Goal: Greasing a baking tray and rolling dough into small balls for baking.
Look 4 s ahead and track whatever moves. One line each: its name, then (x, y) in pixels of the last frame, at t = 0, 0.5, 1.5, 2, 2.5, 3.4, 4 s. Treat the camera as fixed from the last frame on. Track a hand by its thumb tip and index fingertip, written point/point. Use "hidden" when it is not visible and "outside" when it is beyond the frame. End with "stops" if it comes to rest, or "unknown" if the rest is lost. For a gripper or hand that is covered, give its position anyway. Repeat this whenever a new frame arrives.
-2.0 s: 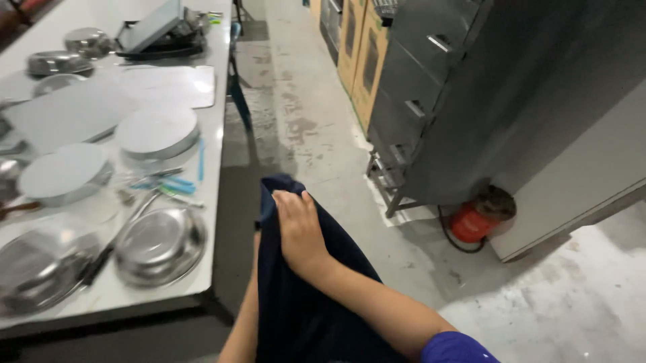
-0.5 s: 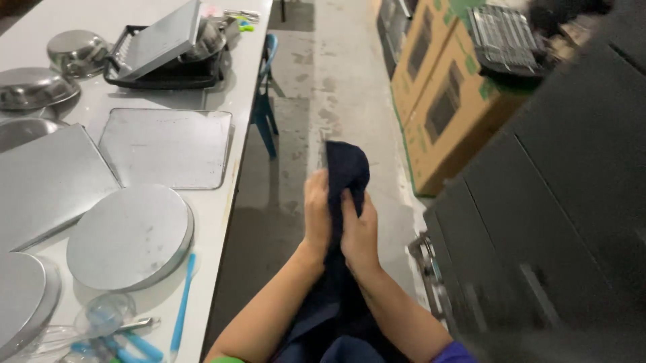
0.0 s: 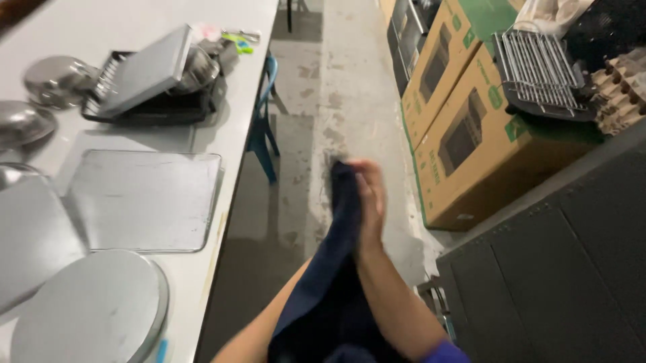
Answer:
rectangular metal baking tray: (147, 71) (147, 71) (148, 67) (97, 22) outside outside outside
left hand: (321, 223)/(305, 201) (310, 113)/(308, 109) (184, 57)/(169, 41) (119, 27)/(116, 27) unknown
right hand: (366, 176)/(347, 166) (319, 114)/(324, 100) (275, 52)/(271, 56) (267, 24)/(263, 30) outside outside outside

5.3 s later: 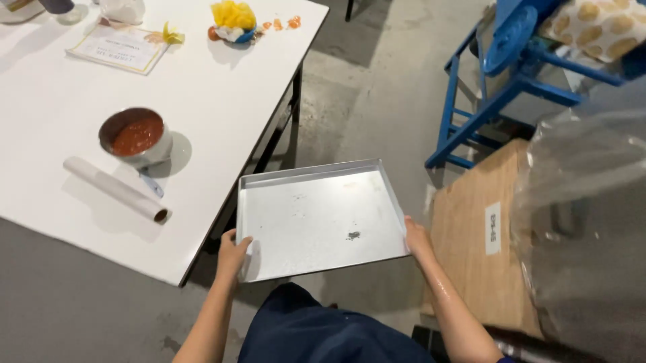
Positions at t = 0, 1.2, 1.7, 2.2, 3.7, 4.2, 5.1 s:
rectangular metal baking tray: (320, 220) (236, 105) (226, 109) stops
yellow plastic bag: (233, 15) (233, 15) (233, 15) (227, 9) outside (220, 6) outside
clear plastic bag of white shortening: (229, 33) (229, 33) (229, 33) hidden (216, 7) outside (242, 59)
left hand: (247, 238)/(235, 230) (186, 88)/(173, 94) (230, 11)/(213, 9) (234, 2)/(211, 4) outside outside (224, 46)/(223, 46)
right hand: (405, 216)/(399, 230) (294, 85)/(298, 96) (258, 14)/(257, 11) (234, 12)/outside outside (233, 20)/outside (253, 45)/(255, 49)

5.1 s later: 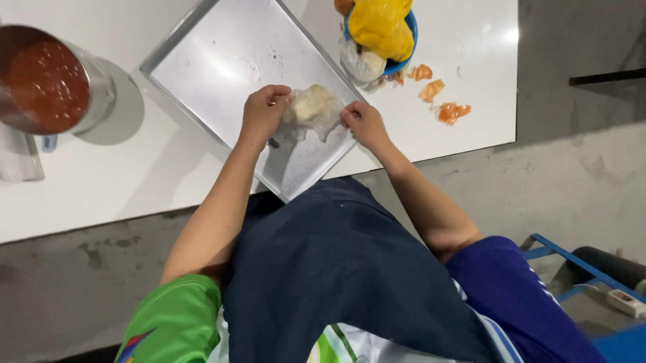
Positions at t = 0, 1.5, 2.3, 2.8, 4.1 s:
clear plastic bag of white shortening: (313, 109) (310, 112) (304, 113) (308, 116) (323, 120)
left hand: (285, 100)/(290, 93) (290, 104)/(287, 99) (289, 134)/(289, 128) (276, 153)/(278, 148) (303, 118)/(305, 110)
right hand: (344, 112)/(343, 115) (349, 119)/(349, 113) (331, 97)/(339, 98) (347, 95)/(354, 96) (358, 129)/(349, 115)

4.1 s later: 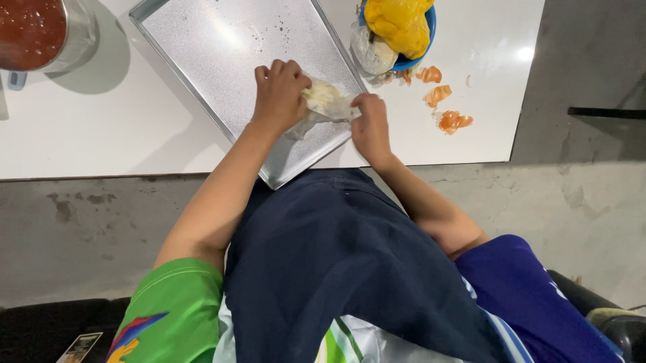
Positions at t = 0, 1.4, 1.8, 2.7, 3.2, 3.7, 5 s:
clear plastic bag of white shortening: (323, 105) (327, 97) (320, 93) (300, 98) (290, 100) (308, 101) (320, 95)
left hand: (303, 100)/(306, 91) (325, 101)/(320, 101) (320, 97)/(321, 99) (292, 104)/(289, 104) (261, 72)/(269, 82) (302, 82)/(313, 77) (310, 40)/(311, 46)
right hand: (358, 121)/(352, 105) (353, 94)/(358, 104) (345, 95)/(346, 91) (328, 109)/(318, 103) (312, 129)/(311, 121) (314, 101)/(322, 92) (360, 110)/(367, 81)

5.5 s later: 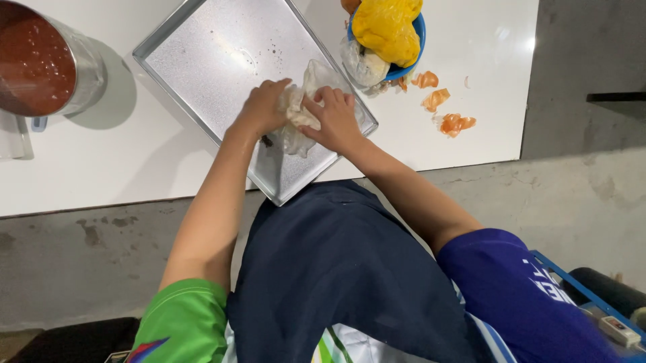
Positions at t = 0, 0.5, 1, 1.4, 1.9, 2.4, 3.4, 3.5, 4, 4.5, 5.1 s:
clear plastic bag of white shortening: (301, 113) (306, 113) (329, 118) (178, 112) (132, 135) stops
left hand: (288, 118)/(290, 81) (289, 127)/(296, 89) (306, 131)/(308, 101) (187, 138)/(160, 128) (174, 149)/(148, 135) (207, 130)/(185, 109) (196, 124)/(176, 105) stops
right hand: (302, 129)/(303, 103) (304, 130)/(308, 110) (376, 88)/(365, 85) (291, 56)/(280, 61) (263, 84)/(241, 61) (269, 51)/(242, 41) (265, 19)/outside (253, 22)/outside (250, 17)/outside (203, 60)/(199, 28) (235, 75)/(236, 44)

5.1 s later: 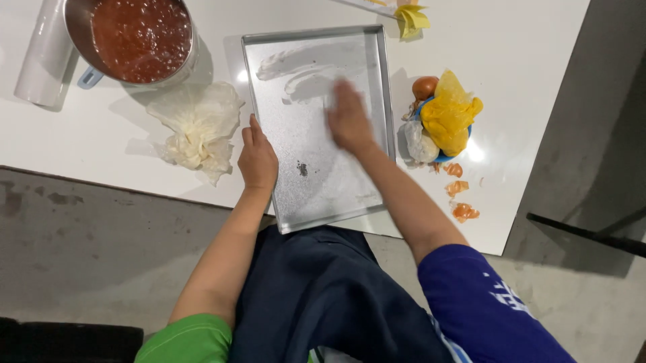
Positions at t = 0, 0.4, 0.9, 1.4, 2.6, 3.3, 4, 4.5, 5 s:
rectangular metal baking tray: (319, 128) (322, 128) (319, 130) (321, 133) (331, 128) (332, 129) (335, 137) stops
right hand: (320, 114)/(329, 88) (310, 144)/(309, 118) (343, 178)/(354, 152) (338, 188)/(348, 164) (296, 131)/(279, 112) (268, 89)/(262, 63) (299, 123)/(301, 93) (311, 129)/(310, 103) (294, 203)/(284, 179)

